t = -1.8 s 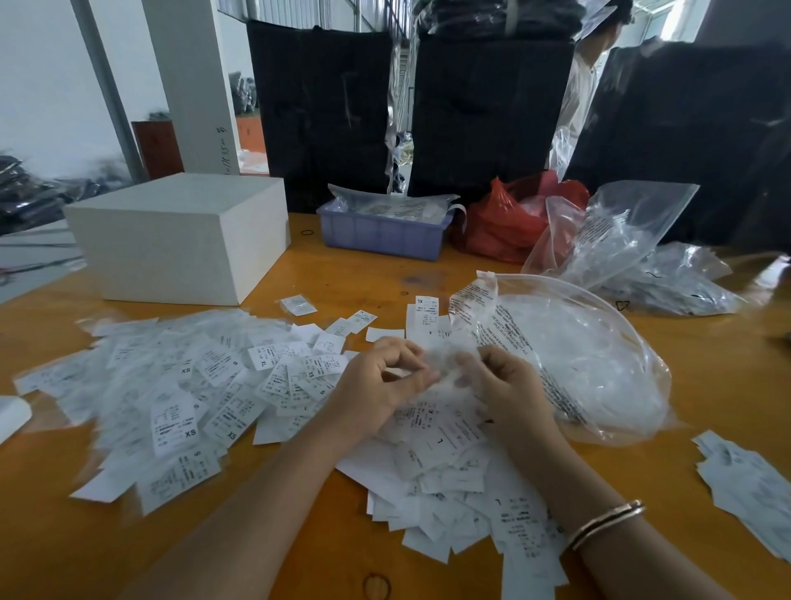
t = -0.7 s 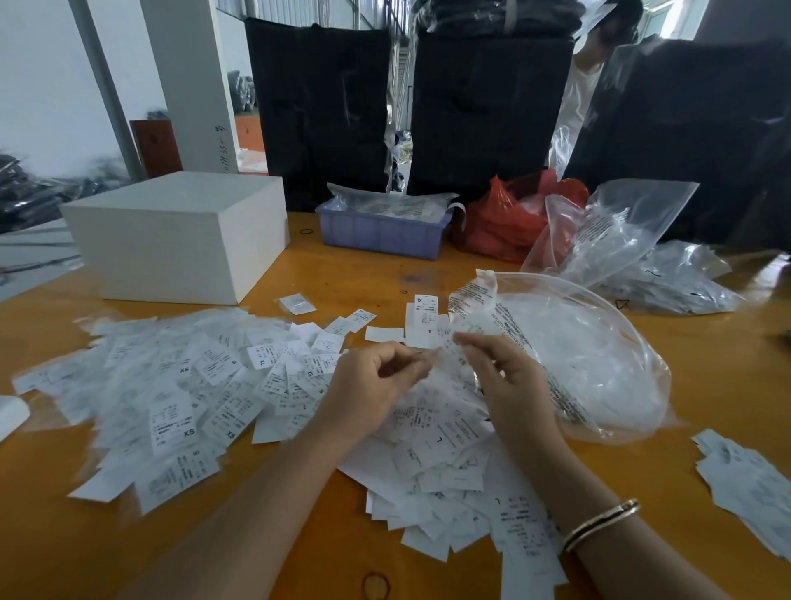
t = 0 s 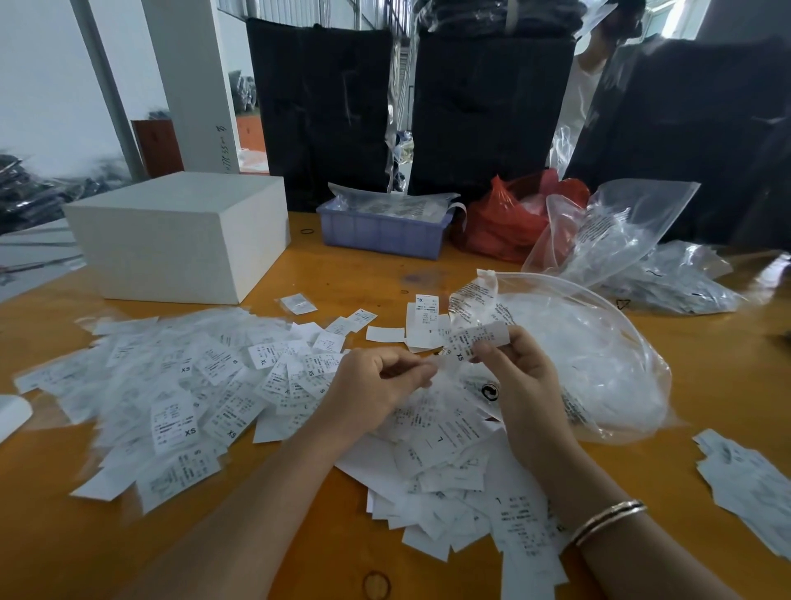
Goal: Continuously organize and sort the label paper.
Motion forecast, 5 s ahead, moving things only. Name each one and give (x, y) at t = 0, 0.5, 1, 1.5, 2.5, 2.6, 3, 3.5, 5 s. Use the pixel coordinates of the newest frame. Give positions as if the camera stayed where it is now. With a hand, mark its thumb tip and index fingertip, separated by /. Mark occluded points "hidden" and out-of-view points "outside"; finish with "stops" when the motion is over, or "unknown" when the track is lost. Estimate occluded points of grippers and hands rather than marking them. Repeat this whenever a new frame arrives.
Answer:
small clear plastic sleeve: (440, 369) (435, 363) (434, 365) (434, 361) (407, 367) (392, 352) (325, 343) hidden hidden
white printed label: (476, 341) (463, 352) (464, 343) (480, 332) (407, 367) (392, 352) (325, 343) hidden hidden
left hand: (436, 368)/(437, 368) (428, 365)/(434, 356) (428, 364)/(439, 355) (428, 359)/(439, 357) (419, 353)/(420, 344) (404, 341)/(407, 332) (326, 342)/(319, 314) (402, 358)/(413, 351) (422, 362)/(421, 350)
right hand: (471, 344)/(471, 340) (472, 345)/(465, 362) (473, 340)/(462, 356) (485, 333)/(475, 345) (418, 382)/(412, 336) (446, 358)/(443, 314) (552, 364)/(548, 353) (550, 329)/(548, 328) (460, 359)/(469, 358)

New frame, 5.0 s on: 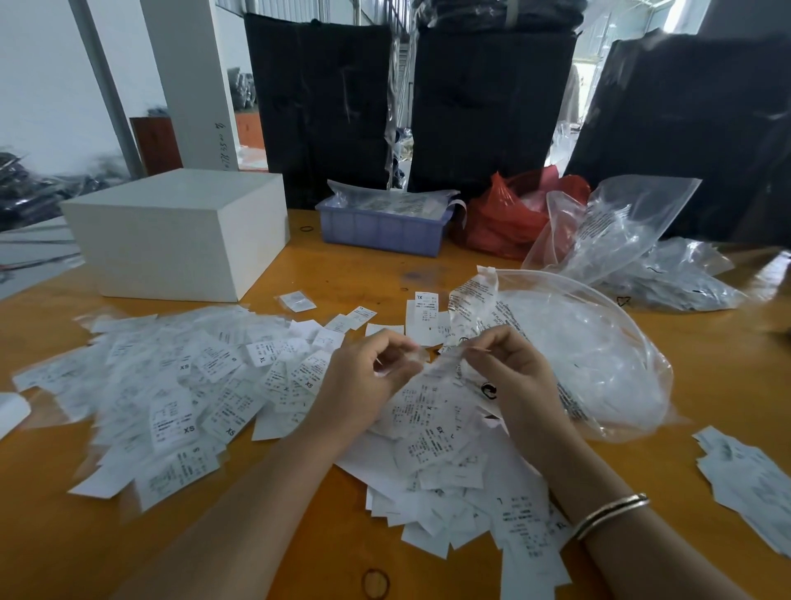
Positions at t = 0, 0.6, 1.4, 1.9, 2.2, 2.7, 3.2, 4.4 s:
small clear plastic sleeve: (420, 362) (424, 374) (424, 369) (426, 370) (436, 380) stops
white printed label: (447, 361) (459, 334) (454, 340) (456, 355) (470, 344) (453, 358) stops
left hand: (422, 359)/(421, 347) (433, 368)/(431, 365) (429, 360)/(425, 356) (433, 361)/(436, 363) (439, 376)/(435, 377) (442, 380)/(429, 383) (442, 381)/(431, 378) (441, 384)/(423, 383)
right hand: (460, 356)/(469, 355) (474, 341)/(480, 344) (469, 346)/(477, 350) (450, 355)/(450, 359) (464, 342)/(464, 348) (449, 352)/(453, 356) stops

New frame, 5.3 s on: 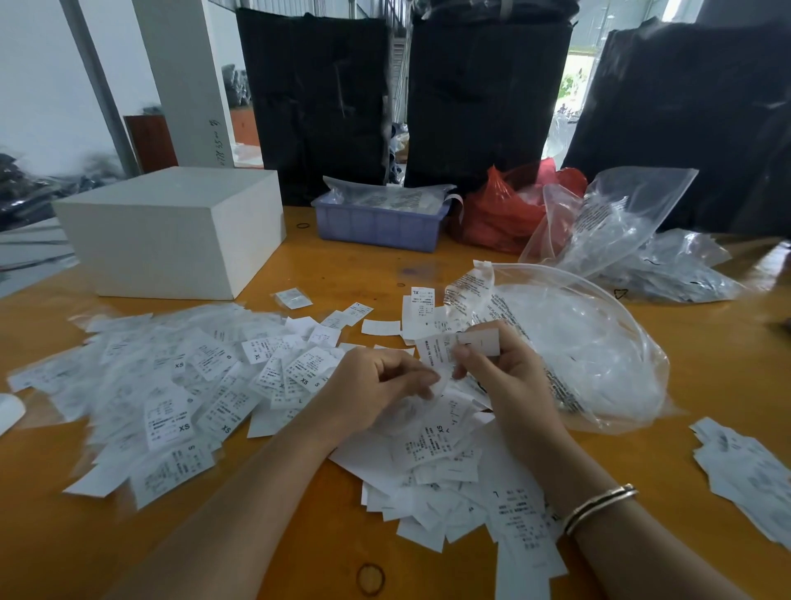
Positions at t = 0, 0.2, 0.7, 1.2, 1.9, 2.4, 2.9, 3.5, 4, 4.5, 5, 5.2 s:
small clear plastic sleeve: (436, 381) (437, 382) (439, 385) (439, 386) (419, 357) (384, 341) (321, 336) (318, 369) stops
white printed label: (457, 346) (463, 342) (461, 349) (450, 356) (421, 355) (384, 341) (321, 336) (318, 369) stops
small clear plastic sleeve: hidden hidden hidden hidden hidden hidden hidden (551, 336) (439, 347) (441, 358) (399, 348) (399, 341)
left hand: (437, 376)/(442, 376) (439, 377)/(447, 382) (442, 378)/(446, 388) (442, 382)/(445, 385) (428, 360)/(420, 363) (389, 334)/(389, 327) (323, 342)/(319, 308) (418, 351)/(426, 346) (437, 355)/(434, 345) (428, 374)/(428, 363) (385, 342)/(401, 346) (394, 347)/(393, 333)
right hand: (449, 347)/(457, 347) (457, 341)/(462, 343) (451, 348)/(462, 350) (447, 356)/(450, 358) (445, 349)/(443, 339) (437, 363)/(421, 324) (546, 357)/(539, 354) (536, 317)/(531, 315) (440, 365)/(443, 327) (455, 352)/(459, 320) (507, 333)/(511, 302) (398, 439)/(392, 421)

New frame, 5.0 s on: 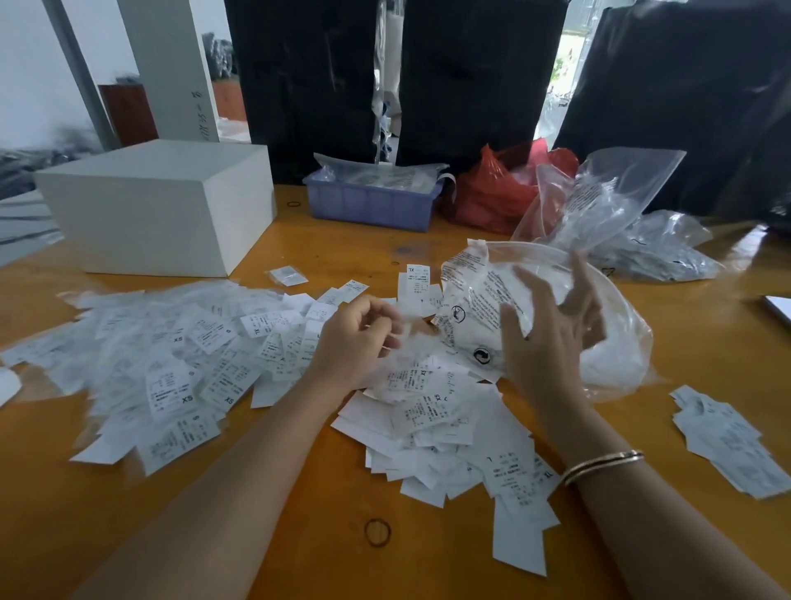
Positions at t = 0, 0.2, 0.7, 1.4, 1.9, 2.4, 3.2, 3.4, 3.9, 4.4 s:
small clear plastic sleeve: (398, 322) (398, 315) (393, 316) (425, 330) (427, 328) (428, 322) (368, 300) (325, 317) hidden hidden
white printed label: hidden hidden (422, 351) (443, 311) (446, 322) (432, 319) (368, 300) (325, 317) hidden hidden
left hand: (384, 317)/(399, 320) (393, 321)/(392, 307) (406, 317)/(394, 304) (425, 333)/(418, 325) (422, 323)/(426, 320) (423, 320)/(430, 316) (357, 282)/(364, 276) (312, 298)/(319, 289) (379, 325)/(399, 323) (416, 355)/(417, 337)
right hand: (502, 306)/(507, 277) (399, 407)/(392, 391) (425, 363)/(421, 346) (453, 311)/(460, 307) (463, 316)/(450, 310) (446, 325)/(442, 286) (452, 317)/(436, 297) (416, 355)/(411, 325) (522, 286)/(517, 284) (536, 326)/(530, 310)

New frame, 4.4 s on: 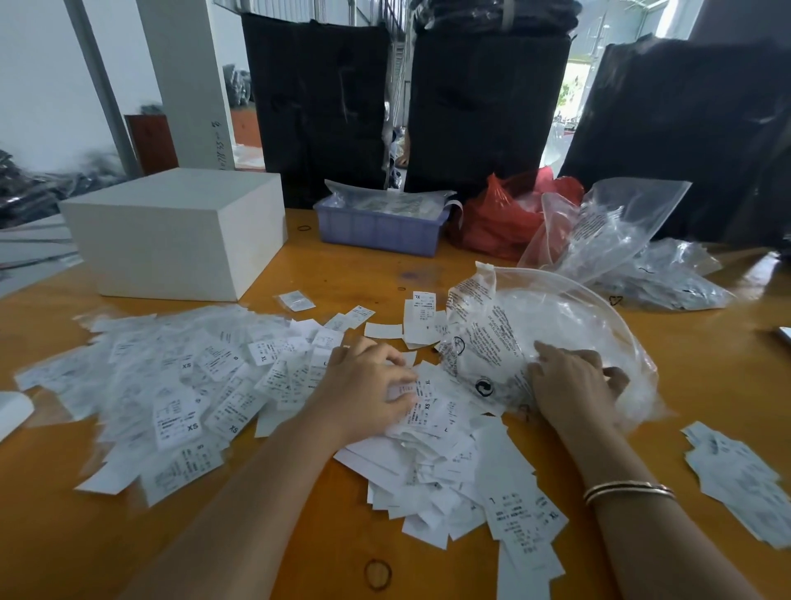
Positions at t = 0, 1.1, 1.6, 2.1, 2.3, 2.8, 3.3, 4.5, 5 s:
small clear plastic sleeve: hidden (561, 351) (411, 347) (401, 354) (411, 355) (404, 359) (415, 364) (336, 338) (268, 348)
white printed label: hidden hidden hidden hidden (471, 364) (471, 351) (429, 359) (336, 338) (268, 348)
left hand: (420, 385)/(422, 366) (410, 347)/(422, 354) (412, 334)/(417, 340) (408, 339)/(402, 343) (421, 354)/(403, 359) (423, 365)/(403, 352) (429, 374)/(408, 362) (335, 321)/(332, 306) (396, 356)/(404, 354)
right hand: (542, 357)/(536, 339) (559, 334)/(546, 331) (426, 365)/(408, 353) (436, 361)/(434, 370) (458, 360)/(452, 359) (464, 350)/(480, 317) (445, 359)/(436, 349) (519, 333)/(517, 299) (543, 357)/(528, 349)

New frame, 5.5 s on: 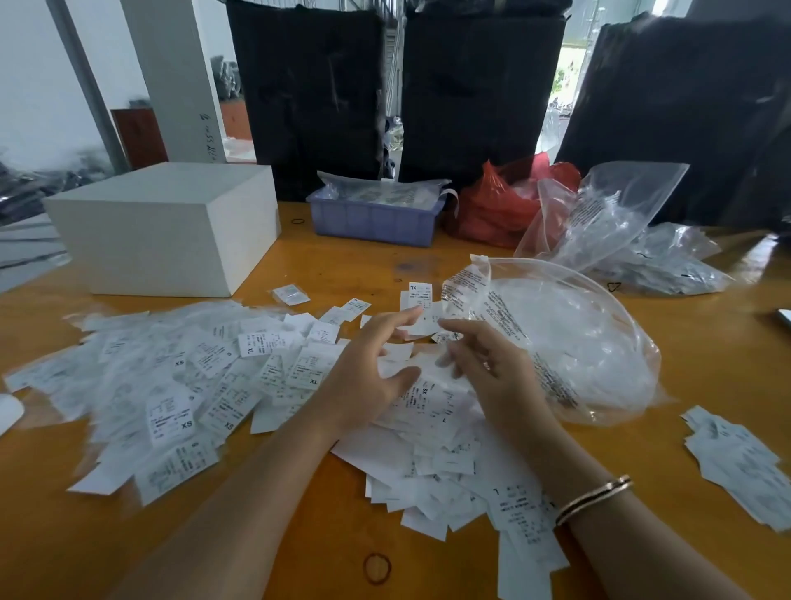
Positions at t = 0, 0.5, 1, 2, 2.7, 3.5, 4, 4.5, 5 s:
small clear plastic sleeve: (428, 325) (422, 326) (393, 325) (393, 329) (379, 327) (388, 330) (403, 336) stops
white printed label: hidden hidden hidden hidden (419, 385) (455, 346) (449, 325) stops
left hand: (420, 366)/(426, 307) (401, 327)/(414, 333) (386, 322)/(390, 311) (391, 330)/(395, 317) (373, 326)/(387, 320) (397, 325)/(395, 305) (417, 347)/(415, 320) (421, 343)/(417, 330) (420, 338)/(419, 330)
right hand: (452, 345)/(438, 323) (453, 338)/(434, 326) (401, 393)/(399, 372) (426, 389)/(418, 387) (412, 401)/(394, 388) (456, 336)/(456, 332) (447, 339)/(454, 327) (453, 330)/(459, 347) (452, 331)/(456, 339)

